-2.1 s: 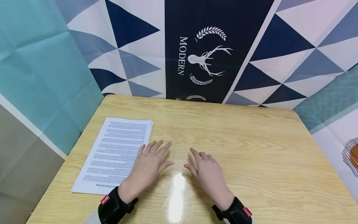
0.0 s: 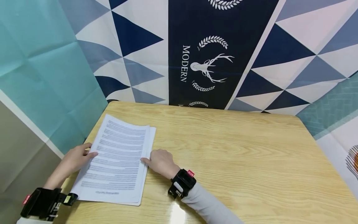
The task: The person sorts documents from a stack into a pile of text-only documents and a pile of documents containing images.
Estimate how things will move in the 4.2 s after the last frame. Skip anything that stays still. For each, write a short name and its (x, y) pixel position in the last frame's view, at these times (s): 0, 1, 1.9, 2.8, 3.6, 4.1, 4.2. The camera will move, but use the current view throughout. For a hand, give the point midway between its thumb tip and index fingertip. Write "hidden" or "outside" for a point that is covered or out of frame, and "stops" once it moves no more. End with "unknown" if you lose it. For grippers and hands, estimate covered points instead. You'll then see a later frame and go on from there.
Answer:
text document with bold title: (116, 160) (185, 154) (190, 164) stops
technical drawing document: hidden (121, 161) (121, 161) (121, 161) (115, 159) (120, 147) (124, 147)
left hand: (101, 149) (170, 148) (172, 160) (109, 153) (100, 152) (106, 144) (110, 143)
right hand: (153, 162) (214, 151) (220, 160) (152, 158) (149, 161) (157, 144) (161, 142)

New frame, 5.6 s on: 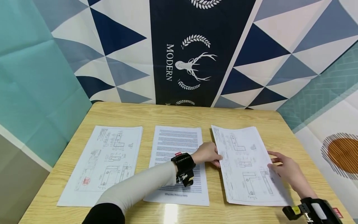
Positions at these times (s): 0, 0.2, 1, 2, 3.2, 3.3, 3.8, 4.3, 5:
technical drawing document with red stamp: (107, 163) (107, 163) (107, 163) (107, 163) (98, 161) (97, 161) (100, 155) (142, 138) (246, 151)
left hand: (225, 160) (224, 162) (224, 159) (125, 146) (81, 155) (81, 153) (82, 150) (121, 135) (222, 149)
right hand: (275, 158) (276, 160) (274, 164) (152, 157) (128, 162) (127, 160) (137, 153) (176, 143) (279, 157)

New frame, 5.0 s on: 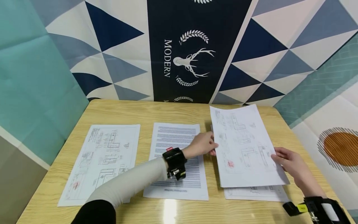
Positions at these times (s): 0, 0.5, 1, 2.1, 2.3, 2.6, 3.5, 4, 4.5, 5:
technical drawing document with red stamp: (245, 146) (248, 158) (243, 159) stops
technical drawing document with red stamp: (105, 162) (105, 162) (105, 162) (105, 162) (105, 162) (105, 162) (97, 157) (100, 158) (105, 151) (167, 131)
left hand: (221, 144) (227, 161) (227, 157) (118, 141) (95, 147) (89, 158) (84, 147) (89, 149) (91, 143) (147, 123)
right hand: (276, 151) (281, 163) (273, 161) (153, 151) (144, 154) (136, 159) (137, 161) (129, 164) (138, 150) (197, 135)

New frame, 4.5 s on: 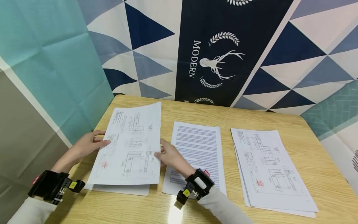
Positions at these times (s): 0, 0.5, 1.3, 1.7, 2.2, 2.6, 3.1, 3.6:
technical drawing document with red stamp: (130, 145) (191, 131) (276, 164) (273, 167) (269, 167) stops
left hand: (117, 137) (172, 122) (256, 159) (251, 162) (247, 156) (212, 148) (129, 141) unknown
right hand: (161, 147) (220, 138) (308, 169) (305, 176) (298, 167) (230, 154) (158, 157) unknown

